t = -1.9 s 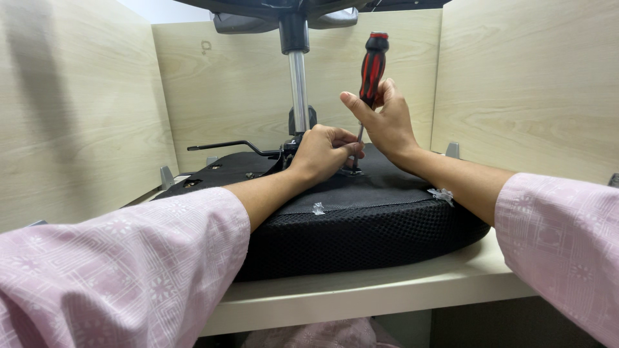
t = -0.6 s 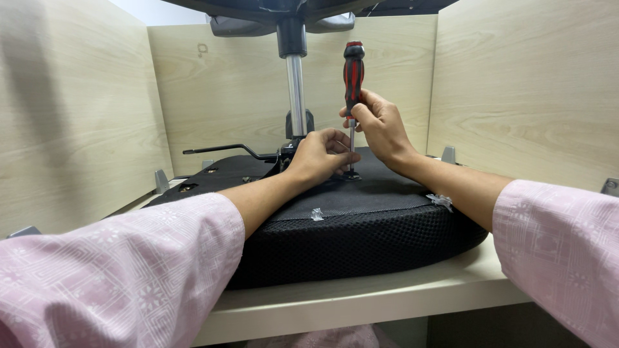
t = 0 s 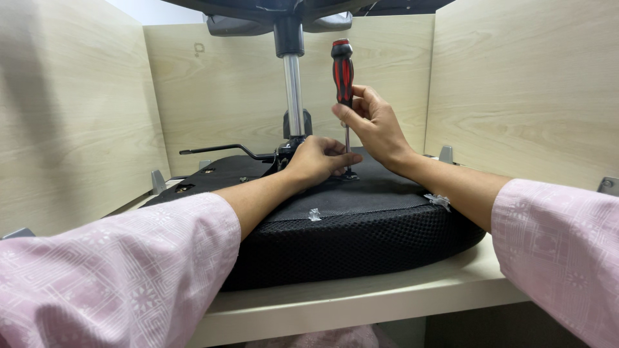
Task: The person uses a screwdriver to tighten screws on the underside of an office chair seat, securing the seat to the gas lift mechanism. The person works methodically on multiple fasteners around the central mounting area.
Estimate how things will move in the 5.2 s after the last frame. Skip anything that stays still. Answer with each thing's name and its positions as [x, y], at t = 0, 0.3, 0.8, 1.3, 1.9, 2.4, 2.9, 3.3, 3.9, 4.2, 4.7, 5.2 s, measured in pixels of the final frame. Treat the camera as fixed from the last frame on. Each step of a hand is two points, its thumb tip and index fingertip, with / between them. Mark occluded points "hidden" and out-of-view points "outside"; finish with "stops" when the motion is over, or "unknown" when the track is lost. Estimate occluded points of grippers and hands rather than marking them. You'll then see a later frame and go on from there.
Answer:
left hand: [360, 161]/[347, 159] [354, 150]/[358, 146] [354, 152]/[358, 143] [356, 156]/[355, 146] [355, 160]/[347, 155] [351, 154]/[350, 150] [357, 156]/[350, 153] [353, 156]/[353, 140] [356, 159]/[356, 146] [358, 162]/[346, 158] [354, 153]/[350, 153] [351, 144]/[351, 139]
right hand: [337, 108]/[340, 95] [343, 106]/[342, 110] [341, 111]/[354, 85] [342, 105]/[358, 95] [338, 115]/[353, 94] [337, 111]/[347, 108] [331, 110]/[341, 105] [351, 100]/[346, 103] [343, 103]/[360, 79] [338, 102]/[339, 96] [340, 104]/[342, 96] [355, 104]/[347, 86]

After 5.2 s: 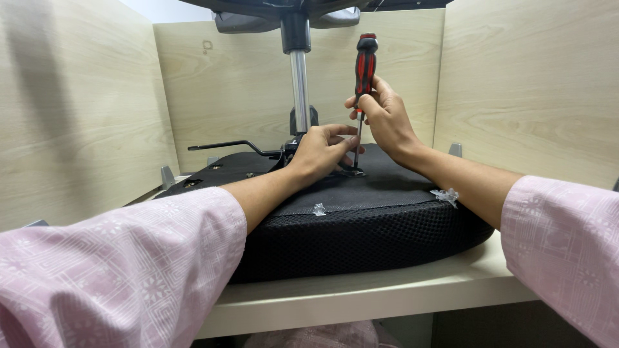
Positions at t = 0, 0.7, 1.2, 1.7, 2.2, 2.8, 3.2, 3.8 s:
left hand: [358, 140]/[358, 135] [360, 144]/[362, 143] [366, 147]/[357, 150] [361, 148]/[362, 150] [357, 146]/[361, 131] [360, 123]/[367, 124] [357, 129]/[358, 132] [361, 134]/[357, 135]
right hand: [363, 99]/[354, 81] [343, 103]/[348, 85] [352, 98]/[359, 68] [344, 105]/[357, 79] [350, 92]/[351, 81] [353, 95]/[355, 78] [344, 95]/[351, 76] [352, 93]/[361, 76]

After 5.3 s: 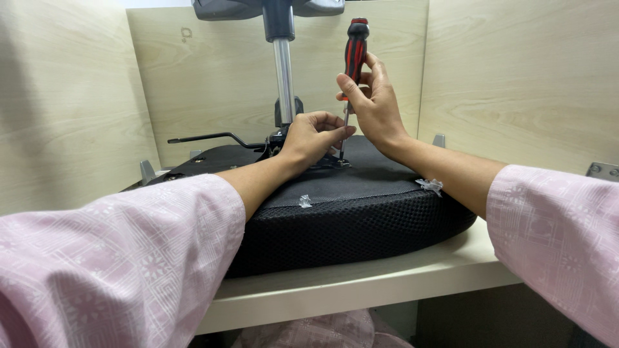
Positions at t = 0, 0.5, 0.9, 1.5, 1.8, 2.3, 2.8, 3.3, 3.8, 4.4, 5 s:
right hand: [343, 79]/[357, 54] [352, 77]/[360, 50] [338, 81]/[358, 53] [346, 82]/[355, 52] [335, 89]/[353, 54] [333, 93]/[350, 61] [341, 83]/[342, 82] [349, 81]/[358, 58] [350, 80]/[349, 60] [345, 78]/[353, 61] [338, 82]/[346, 82]

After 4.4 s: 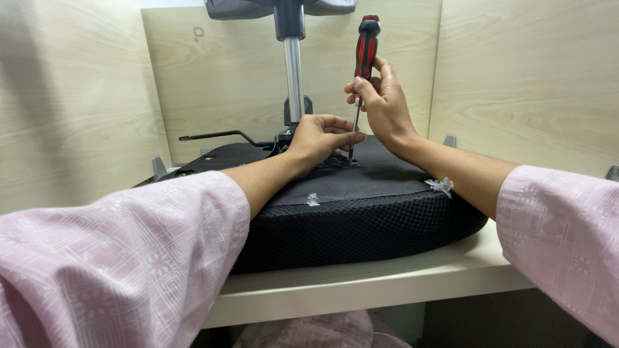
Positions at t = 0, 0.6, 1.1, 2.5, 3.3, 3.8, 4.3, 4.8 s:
right hand: [355, 76]/[363, 59] [348, 80]/[355, 80] [360, 81]/[363, 63] [341, 78]/[364, 49] [343, 71]/[359, 61] [351, 78]/[370, 45] [349, 77]/[368, 48] [346, 78]/[361, 50]

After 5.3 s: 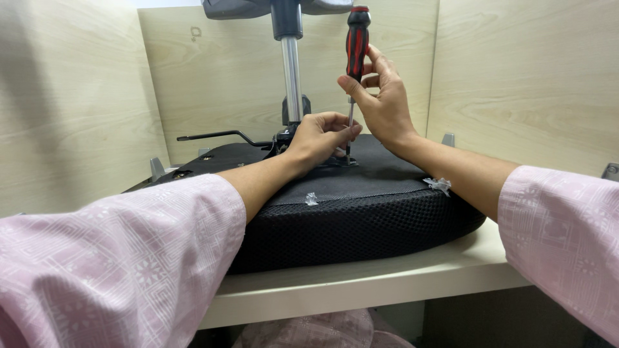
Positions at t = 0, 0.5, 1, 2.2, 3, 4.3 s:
red and black screwdriver: [354, 70] [352, 71] [340, 74] [346, 76] [357, 72] [351, 78]
right hand: [340, 79]/[362, 40] [336, 84]/[346, 60] [333, 93]/[339, 64] [348, 85]/[357, 57] [342, 86]/[348, 81] [344, 64]/[344, 67]

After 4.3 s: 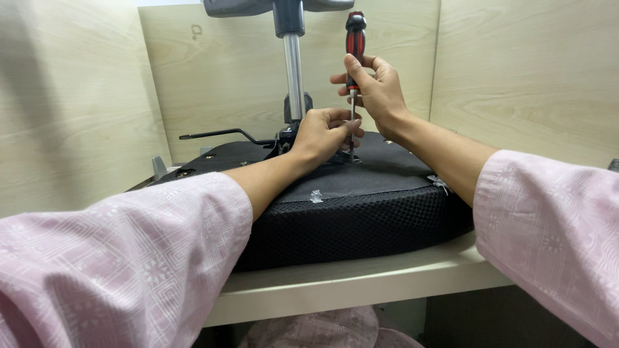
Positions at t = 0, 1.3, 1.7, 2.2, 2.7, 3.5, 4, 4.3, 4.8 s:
red and black screwdriver: [354, 72] [360, 68] [363, 64] [348, 72] [355, 70] [360, 69] stops
right hand: [347, 58]/[347, 62] [343, 68]/[362, 48] [354, 62]/[363, 50] [351, 67]/[349, 60] [349, 63]/[352, 60] [349, 66]/[363, 56] [349, 66]/[367, 51] [353, 57]/[364, 50] [363, 55]/[368, 47]

